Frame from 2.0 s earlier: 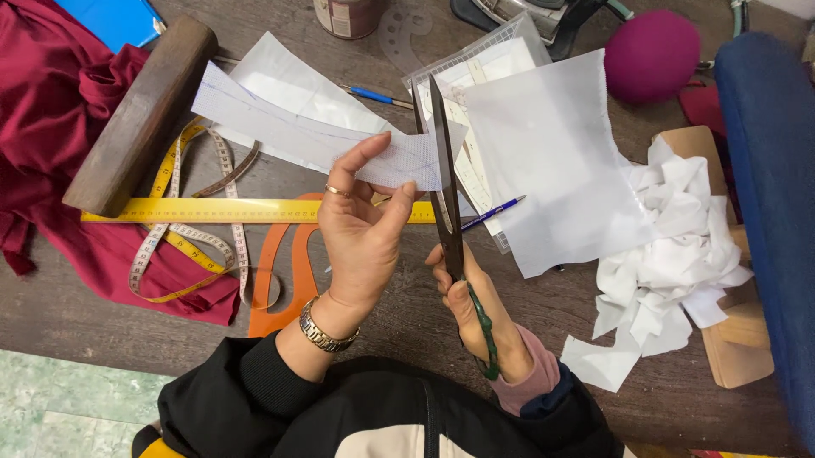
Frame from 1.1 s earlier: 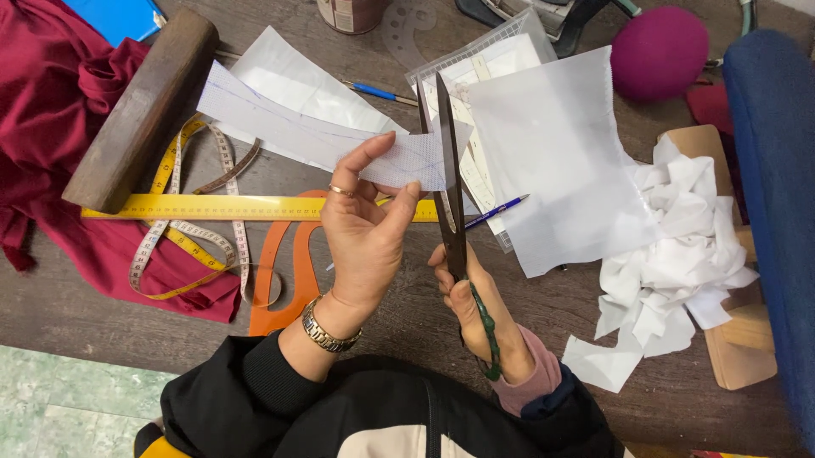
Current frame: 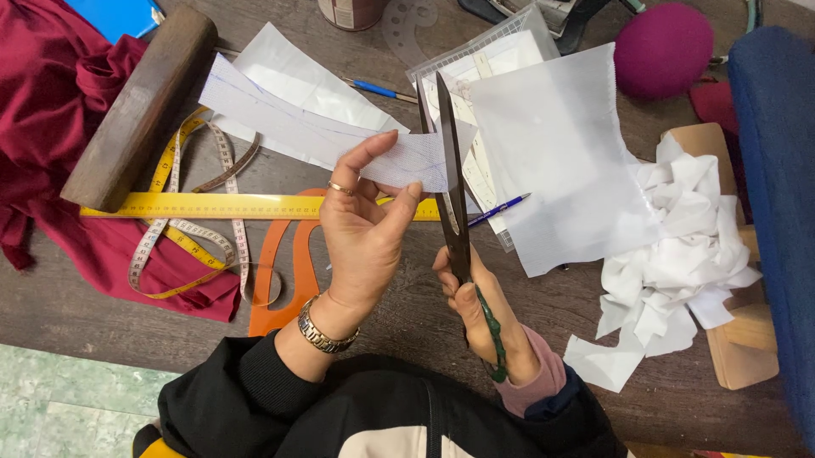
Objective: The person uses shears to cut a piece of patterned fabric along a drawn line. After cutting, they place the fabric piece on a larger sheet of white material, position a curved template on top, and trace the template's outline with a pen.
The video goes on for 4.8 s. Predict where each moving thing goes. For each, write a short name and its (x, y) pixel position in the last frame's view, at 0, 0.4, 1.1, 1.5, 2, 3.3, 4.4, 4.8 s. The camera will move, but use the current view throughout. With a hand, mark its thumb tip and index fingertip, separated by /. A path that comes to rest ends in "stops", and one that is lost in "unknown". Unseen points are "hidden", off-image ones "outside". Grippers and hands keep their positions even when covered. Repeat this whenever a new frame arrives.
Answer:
white fabric strip with drawn lines: (323, 135) (324, 134) (325, 132) (325, 130) (326, 129) (335, 113) (338, 109) (340, 107)
left hand: (413, 186)/(381, 138) (414, 186)/(383, 139) (414, 185)/(385, 139) (413, 186)/(386, 138) (414, 184)/(389, 135) (418, 182)/(394, 119) (415, 185)/(395, 111) (414, 184)/(391, 106)
right hand: (460, 264)/(437, 279) (460, 259)/(438, 275) (464, 256)/(442, 275) (462, 266)/(439, 275) (458, 260)/(449, 284) (466, 279)/(449, 288) (462, 285)/(450, 294) (463, 285)/(451, 295)

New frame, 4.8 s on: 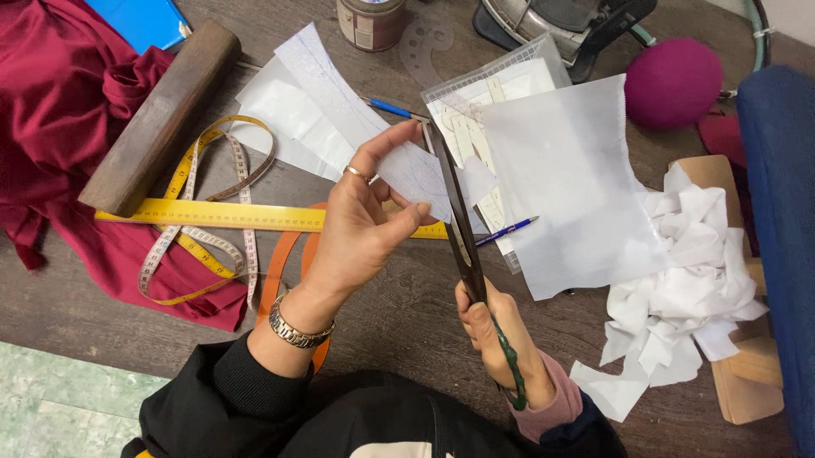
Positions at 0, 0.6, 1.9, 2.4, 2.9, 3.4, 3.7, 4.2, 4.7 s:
white fabric strip with drawn lines: (363, 130) (365, 125) (374, 126) (378, 129) (378, 118) (398, 142) (400, 145) stops
left hand: (431, 207)/(413, 130) (429, 207)/(413, 125) (423, 213)/(417, 123) (424, 216)/(422, 128) (410, 190)/(400, 122) (422, 204)/(401, 114) (422, 206)/(407, 115) stops
right hand: (474, 307)/(459, 315) (471, 308)/(457, 315) (471, 311)/(466, 323) (471, 313)/(471, 328) (473, 318)/(465, 325) (475, 310)/(451, 308) (475, 308)/(458, 314) (472, 310)/(461, 317) (472, 314)/(465, 321)

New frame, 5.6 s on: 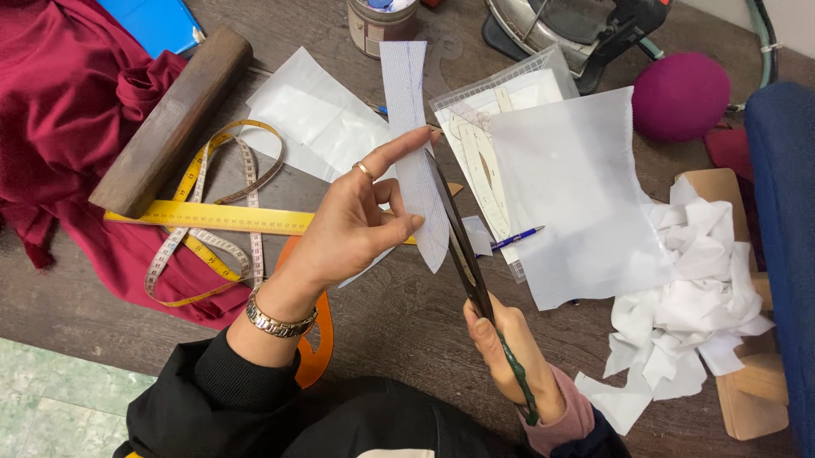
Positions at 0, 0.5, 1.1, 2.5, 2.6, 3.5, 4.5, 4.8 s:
white fabric strip with drawn lines: (414, 163) (415, 163) (420, 173) (419, 175) (418, 175) (422, 183) stops

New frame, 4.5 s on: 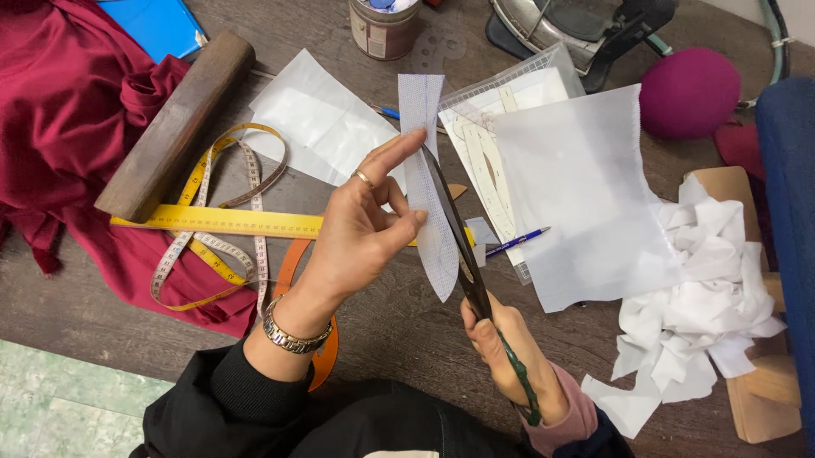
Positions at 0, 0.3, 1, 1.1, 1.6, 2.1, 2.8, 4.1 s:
white fabric strip with drawn lines: (424, 190) (424, 190) (424, 191) (424, 191) (427, 200) (427, 200) (430, 202) (433, 212)
left hand: (424, 216)/(422, 138) (426, 215)/(420, 139) (428, 215)/(419, 136) (430, 215)/(420, 134) (434, 223)/(413, 131) (434, 222)/(413, 131) (439, 222)/(412, 133) (422, 194)/(409, 128)

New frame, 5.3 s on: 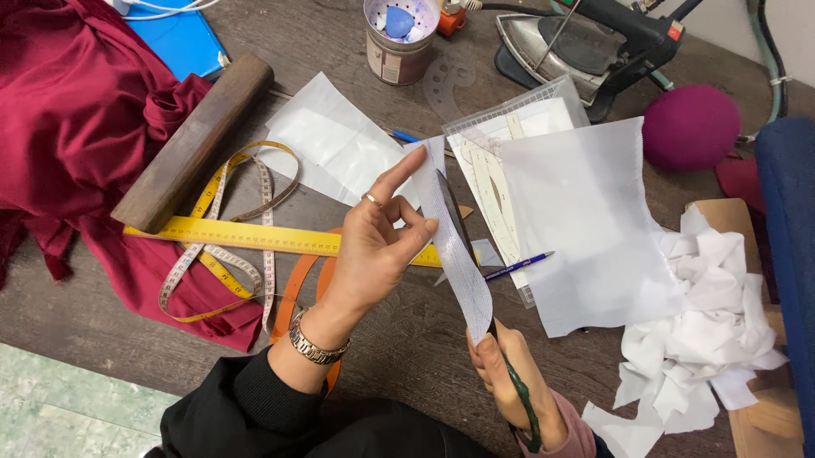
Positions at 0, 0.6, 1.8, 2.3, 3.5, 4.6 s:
large shears with green handles: (490, 321) (489, 322) (484, 281) (483, 281) (483, 278) (572, 317)
white fabric strip with drawn lines: (447, 240) (447, 238) (464, 271) (464, 271) (466, 272) (443, 322)
left hand: (436, 222)/(421, 153) (437, 221)/(420, 154) (453, 246)/(426, 160) (451, 246)/(425, 162) (453, 248)/(423, 164) (422, 315)/(398, 263)
right hand: (475, 333)/(476, 356) (474, 334)/(468, 357) (473, 340)/(490, 362) (469, 342)/(458, 333) (471, 334)/(492, 361) (537, 327)/(566, 326)

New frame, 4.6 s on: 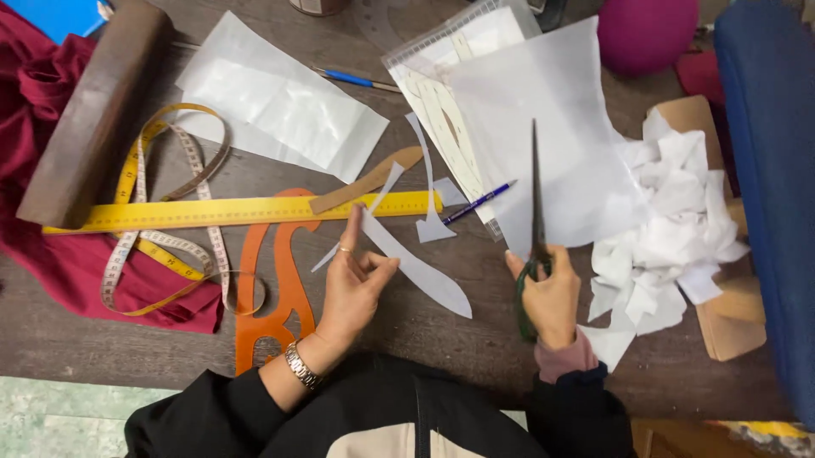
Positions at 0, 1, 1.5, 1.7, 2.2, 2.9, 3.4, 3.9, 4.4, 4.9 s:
large shears with green handles: (537, 242) (619, 297) (628, 288) (626, 276) (635, 270) (653, 253) (639, 253) (643, 275) stops
white fabric strip with drawn lines: (415, 268) (460, 282) stops
thin white fabric offcuts: (429, 204) (441, 215) (408, 182) (404, 207) (414, 190) (471, 249) (478, 272) (593, 264) (771, 255) outside
left hand: (387, 264)/(353, 215) (445, 200)/(433, 182) (394, 159)/(380, 157) (390, 204)/(376, 189) (399, 180)/(388, 176) (465, 245)/(464, 220) (483, 270)/(479, 261) (603, 256)/(585, 244) (727, 251)/(715, 233) (497, 225)/(490, 220)
right hand: (507, 257)/(535, 251) (581, 311)/(610, 317) (591, 304)/(624, 305) (589, 300)/(622, 293) (602, 293)/(637, 283) (617, 275)/(653, 267) (616, 279)/(650, 267) (601, 257)/(599, 263) (789, 244)/(784, 244) outside

